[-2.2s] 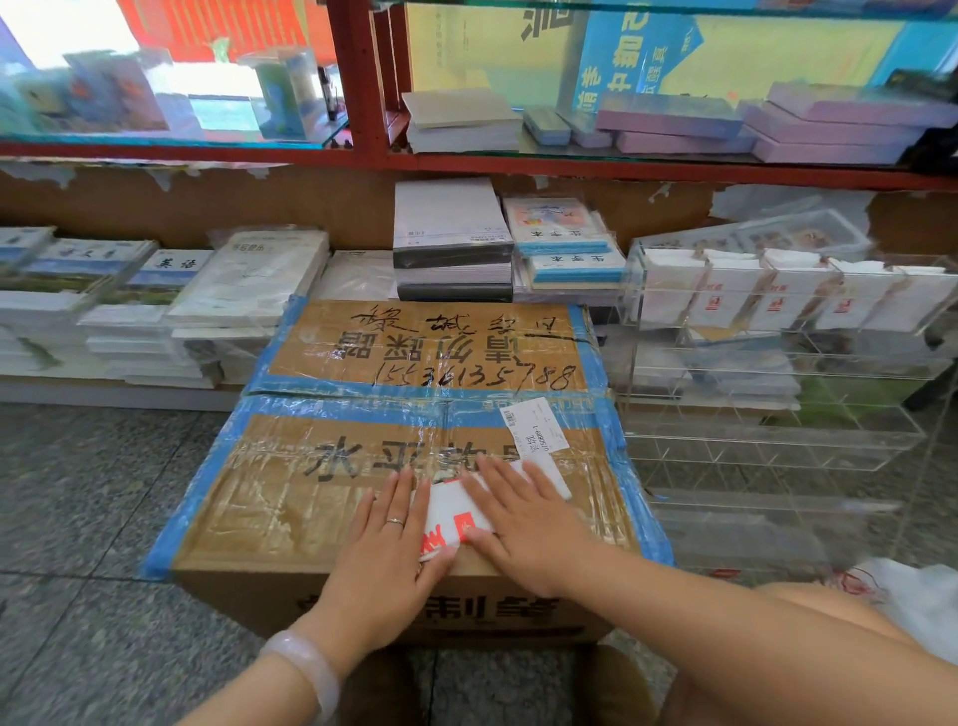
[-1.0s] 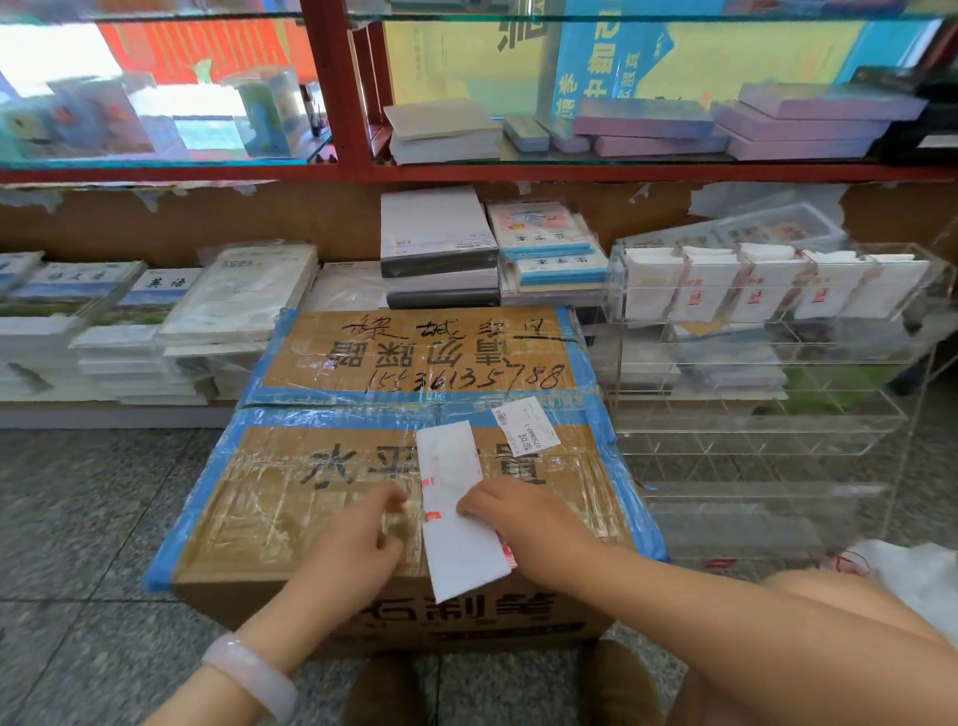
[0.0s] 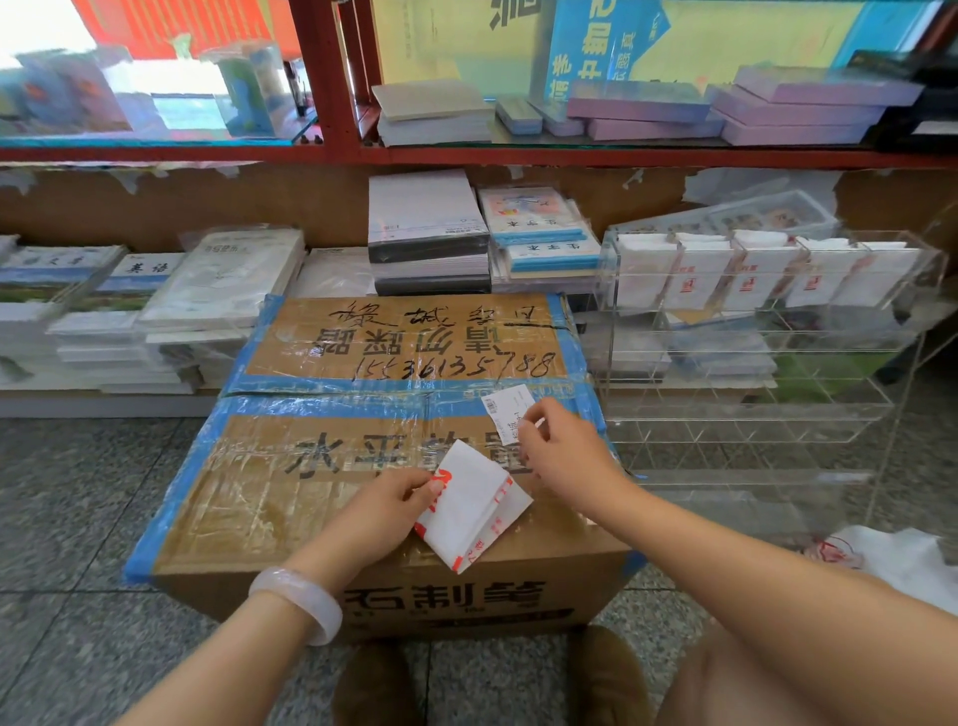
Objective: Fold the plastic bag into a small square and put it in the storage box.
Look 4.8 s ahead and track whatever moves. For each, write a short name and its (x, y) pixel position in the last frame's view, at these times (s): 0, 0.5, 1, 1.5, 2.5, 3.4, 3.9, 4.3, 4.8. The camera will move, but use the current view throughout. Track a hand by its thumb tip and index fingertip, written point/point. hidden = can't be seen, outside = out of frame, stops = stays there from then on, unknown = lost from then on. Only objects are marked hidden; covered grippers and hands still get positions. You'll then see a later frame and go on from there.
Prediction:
white plastic bag with red print: (470, 504) (477, 517) (477, 528) (469, 513) (475, 525) (599, 368) (665, 344) (743, 346) (905, 215)
left hand: (444, 476)/(449, 498) (455, 477)/(458, 483) (468, 512)/(456, 483) (483, 601)/(466, 531) (430, 608)/(467, 511) (570, 375)/(586, 361) (665, 353)/(689, 342) (723, 362)/(759, 295) (684, 274)/(694, 217)
right hand: (516, 425)/(515, 436) (507, 452)/(499, 448) (485, 535)/(466, 464) (441, 556)/(422, 487) (500, 513)/(482, 460) (597, 346)/(621, 327) (656, 325)/(687, 280) (755, 346)/(750, 333) (935, 208)/(933, 205)

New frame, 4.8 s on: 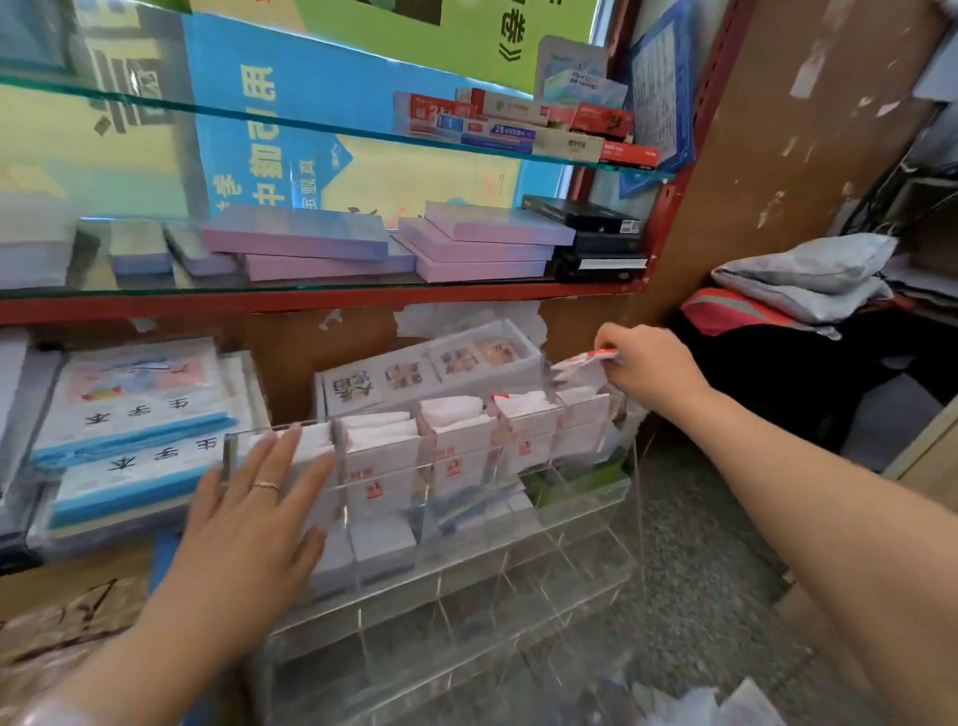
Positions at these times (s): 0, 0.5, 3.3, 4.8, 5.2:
white plastic bag with red print: (584, 364) (589, 382) hidden hidden hidden
left hand: (335, 501)/(330, 414) (318, 507)/(309, 453) unknown
right hand: (605, 357)/(603, 353) (604, 375)/(583, 382) unknown

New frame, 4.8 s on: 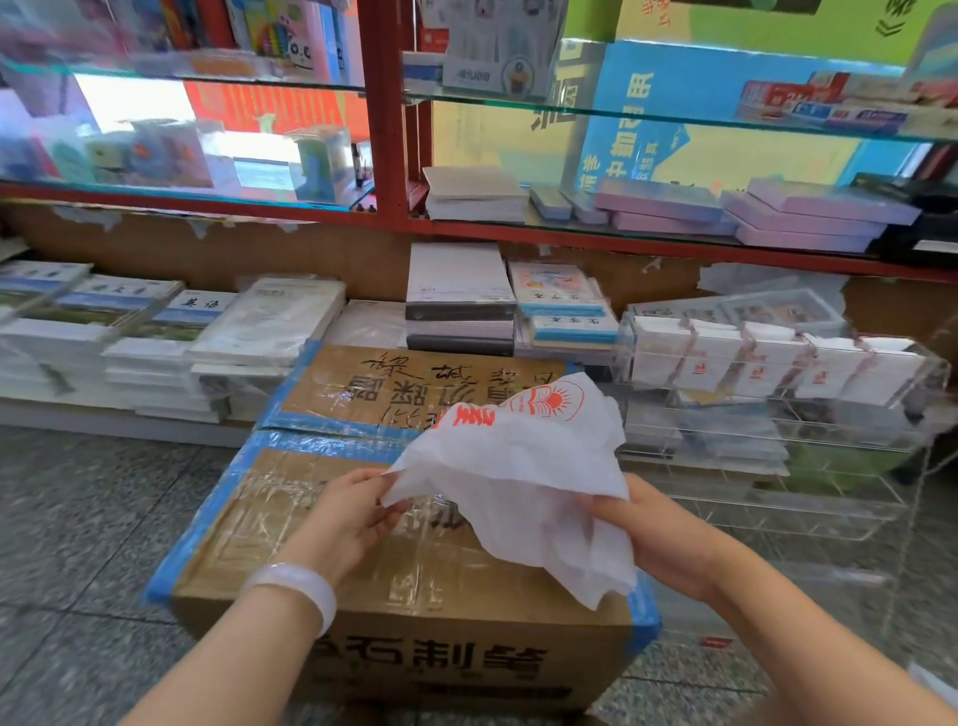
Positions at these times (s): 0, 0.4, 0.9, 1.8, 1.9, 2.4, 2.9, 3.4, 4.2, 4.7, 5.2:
white plastic bag with red print: (521, 472) (457, 436) (470, 517) (467, 522) (465, 515) (451, 503) (485, 501) (479, 515) (464, 499) (459, 512) (465, 508)
left hand: (399, 476)/(398, 474) (281, 428)/(276, 407) (321, 570)/(328, 588) (419, 441)/(408, 436) (398, 423)/(386, 413) (340, 433)/(326, 419) (348, 421)/(335, 400) (421, 471)/(402, 425) (432, 503)/(412, 475) (374, 613)/(368, 509) (360, 548)/(378, 546)
right hand: (572, 469)/(537, 465) (643, 430)/(629, 421) (627, 557)/(603, 484) (525, 432)/(520, 435) (552, 411)/(546, 409) (583, 398)/(585, 366) (351, 592)/(329, 551) (418, 466)/(414, 432) (437, 515)/(431, 496) (606, 505)/(611, 467) (664, 460)/(665, 444)

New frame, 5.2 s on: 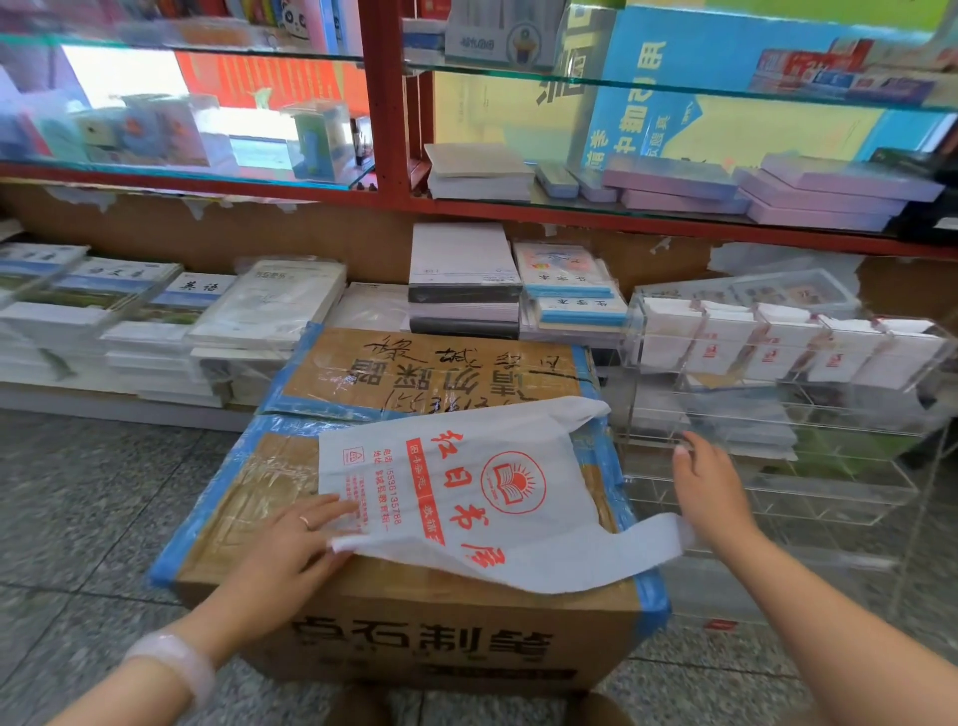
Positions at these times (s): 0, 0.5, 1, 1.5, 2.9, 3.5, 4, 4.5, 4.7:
white plastic bag with red print: (472, 494) (424, 461) (425, 469) (430, 468) (420, 507) (430, 517) (420, 514) (418, 487) (418, 490)
left hand: (365, 534)/(383, 532) (296, 460)/(304, 473) (306, 463)/(302, 488) (304, 456)/(295, 464) (410, 492)/(396, 444) (334, 491)/(307, 453) (301, 619)/(330, 512) (283, 471)/(292, 485) (274, 487)/(266, 497)
right hand: (675, 444)/(675, 428) (566, 433)/(561, 405) (531, 438)/(572, 393) (441, 450)/(430, 416) (425, 486)/(419, 441) (558, 469)/(564, 428) (540, 518)/(516, 496) (524, 465)/(527, 477) (527, 444)/(535, 469)

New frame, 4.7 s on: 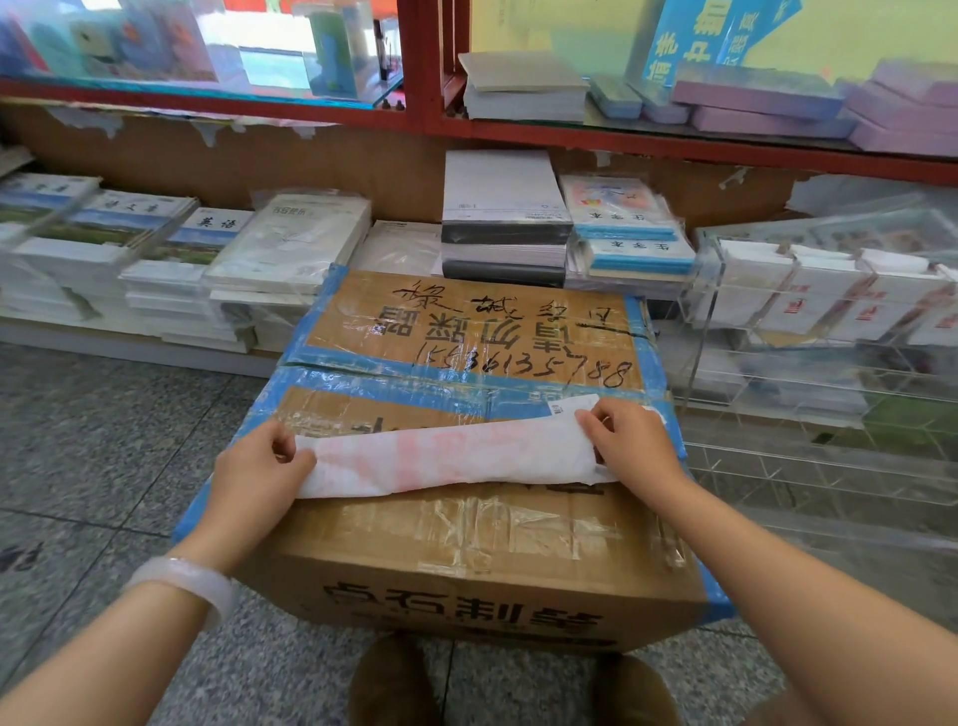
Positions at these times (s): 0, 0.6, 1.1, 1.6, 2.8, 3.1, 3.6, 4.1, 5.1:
white plastic bag with red print: (457, 455) (466, 449) (461, 447) (474, 444) (503, 519) (509, 523) (513, 516) (523, 519) (576, 451)
left hand: (301, 447)/(292, 458) (296, 451)/(296, 439) (404, 430)/(397, 391) (367, 418)/(367, 385) (532, 523)/(529, 486) (540, 536)/(533, 475) (494, 558)/(535, 519) (506, 560)/(535, 509) (517, 450)/(519, 464)
right hand: (577, 409)/(586, 437) (445, 483)/(425, 433) (457, 478)/(432, 428) (584, 419)/(569, 379) (535, 524)/(507, 490) (574, 411)/(567, 401) (550, 398)/(553, 410) (590, 388)/(610, 367) (557, 502)/(545, 492)

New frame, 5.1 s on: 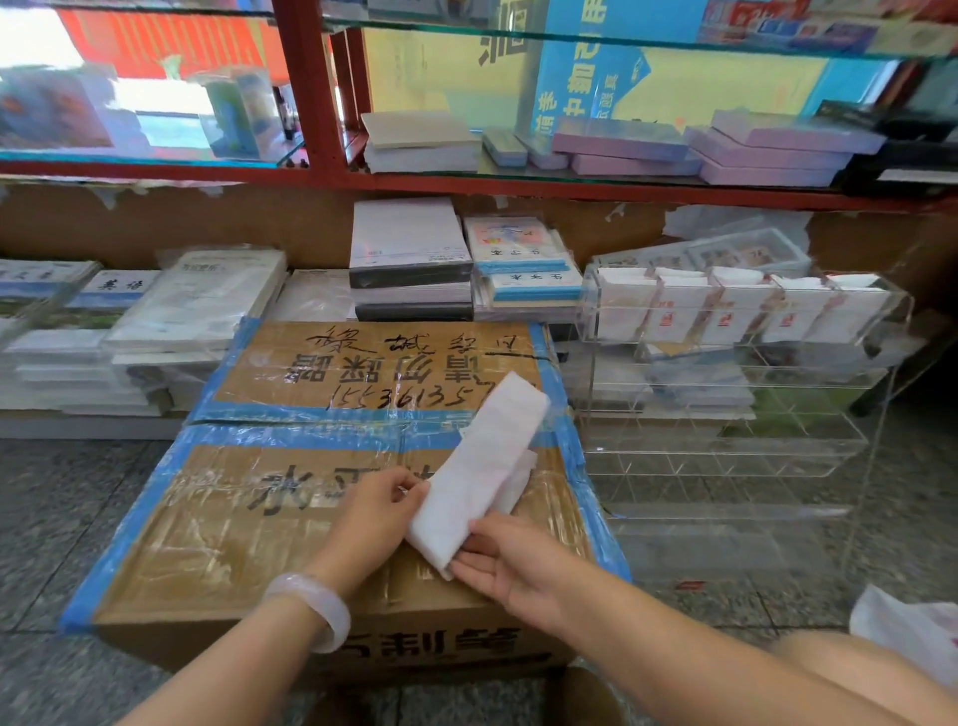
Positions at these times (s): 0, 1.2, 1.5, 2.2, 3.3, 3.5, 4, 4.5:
white plastic bag with red print: (479, 472) (493, 517) (505, 509) (507, 509) (417, 503) (409, 496) (406, 505) (425, 494)
left hand: (426, 478)/(429, 491) (435, 492)/(434, 499) (427, 505)/(428, 504) (453, 592)/(442, 524) (375, 531)/(390, 560) (364, 511)/(357, 485) (379, 516)/(395, 519) (412, 540)/(411, 487)
right hand: (462, 522)/(449, 515) (569, 455)/(561, 414) (444, 558)/(422, 501) (486, 539)/(451, 489) (433, 573)/(416, 499) (425, 559)/(412, 496) (413, 619)/(398, 507) (436, 530)/(417, 511)

